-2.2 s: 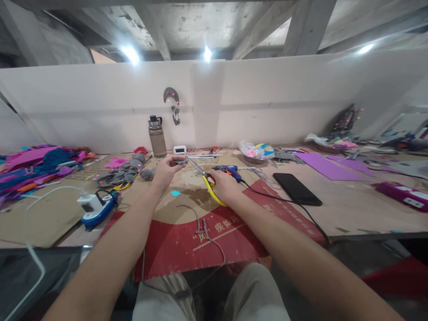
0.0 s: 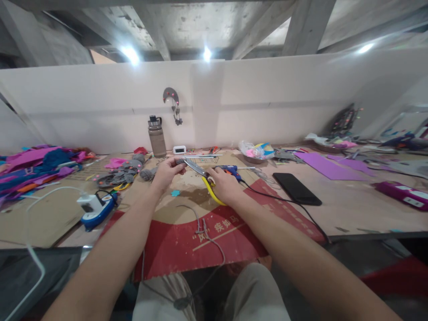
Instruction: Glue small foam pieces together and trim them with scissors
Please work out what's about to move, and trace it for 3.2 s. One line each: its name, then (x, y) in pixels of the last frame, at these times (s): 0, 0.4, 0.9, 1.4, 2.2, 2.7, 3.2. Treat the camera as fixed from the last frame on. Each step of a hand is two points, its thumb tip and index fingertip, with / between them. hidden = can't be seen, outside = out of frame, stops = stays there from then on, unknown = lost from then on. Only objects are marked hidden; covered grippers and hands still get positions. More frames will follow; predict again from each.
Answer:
left hand: (187, 165)/(187, 163) (187, 164)/(186, 164) (187, 165)/(187, 164) (186, 165)/(186, 163) (183, 162)/(181, 155) stops

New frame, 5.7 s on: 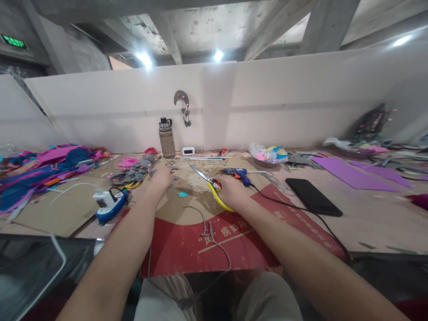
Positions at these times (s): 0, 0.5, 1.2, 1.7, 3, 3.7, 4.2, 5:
yellow and red handled scissors: (209, 181) (209, 181) (215, 171) (212, 175) (210, 177) stops
small gray foam star piece: hidden (175, 179) (191, 158) (189, 157) (184, 153) stops
left hand: (175, 176)/(174, 178) (176, 180)/(176, 179) (191, 161)/(190, 156) (185, 155)/(186, 158) (185, 157)/(184, 153) (185, 157)/(185, 153) (186, 157)/(185, 153) (184, 157)/(181, 152)
right hand: (217, 188)/(212, 180) (217, 188)/(212, 180) (221, 181)/(215, 170) (218, 185)/(212, 175) stops

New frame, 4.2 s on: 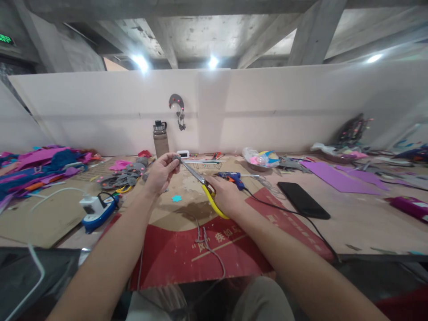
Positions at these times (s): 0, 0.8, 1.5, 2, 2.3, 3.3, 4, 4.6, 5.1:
right hand: (212, 188)/(205, 182) (207, 189)/(204, 179) (207, 190)/(203, 183) (206, 191)/(203, 188) (206, 191)/(203, 188) (203, 190)/(204, 191) stops

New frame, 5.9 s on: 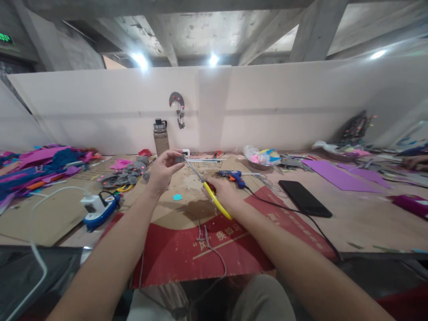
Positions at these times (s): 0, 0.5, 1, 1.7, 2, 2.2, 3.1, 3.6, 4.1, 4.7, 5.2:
yellow and red handled scissors: (203, 181) (204, 182) (204, 182) (207, 178) (219, 167) (216, 169) (218, 171) (218, 171) (224, 169) (218, 171) (218, 173)
small gray foam star piece: (180, 160) (180, 158) (180, 158) (179, 158) (194, 167) (197, 169) (204, 177) (204, 177) (204, 174) (205, 173) (191, 163)
left hand: (184, 165)/(179, 156) (185, 165)/(180, 156) (185, 165)/(178, 156) (184, 164)/(178, 154) (198, 175)/(195, 164) (200, 177)/(199, 166) (208, 184)/(208, 173) (208, 184)/(209, 174) (206, 181)/(205, 169) (207, 180)/(204, 169) (192, 166)/(190, 163)
right hand: (204, 188)/(206, 191) (205, 189)/(204, 188) (205, 189)/(207, 192) (205, 187)/(206, 186) (210, 177)/(210, 169) (208, 178)/(208, 172) (209, 176)/(210, 177) (210, 176)/(209, 179) (215, 172)/(213, 175) (210, 175)/(208, 177) (207, 180)/(209, 173)

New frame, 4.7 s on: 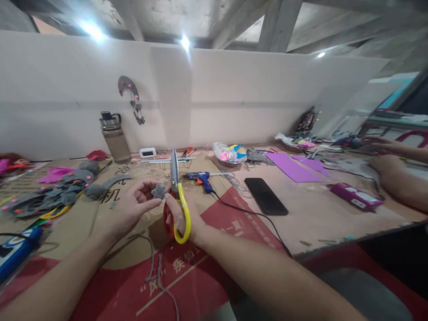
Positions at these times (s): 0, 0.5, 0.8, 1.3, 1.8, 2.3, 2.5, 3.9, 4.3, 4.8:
yellow and red handled scissors: (177, 186) (175, 190) (171, 192) (157, 205) (153, 209) (152, 210) (152, 211) (152, 212) (153, 205) (152, 211)
small gray foam star piece: (159, 192) (138, 183) (137, 183) (116, 179) (113, 180) (113, 181) (113, 180) (113, 177) (111, 175) (108, 180)
left hand: (161, 202)/(159, 186) (138, 186)/(136, 182) (137, 187)/(136, 183) (116, 181)/(113, 182) (113, 181)/(109, 182) (113, 182)/(111, 179) (113, 182)/(110, 179) (111, 180)/(113, 177) (108, 179)/(109, 177) (106, 180)/(106, 179)
right hand: (164, 195)/(165, 195) (159, 203)/(165, 190) (158, 204)/(161, 195) (148, 221)/(153, 216) (147, 227)/(152, 224) (145, 228)/(151, 225) (145, 229)/(151, 226) (142, 227)/(150, 228) (147, 222)/(152, 214) (149, 223)/(156, 221)

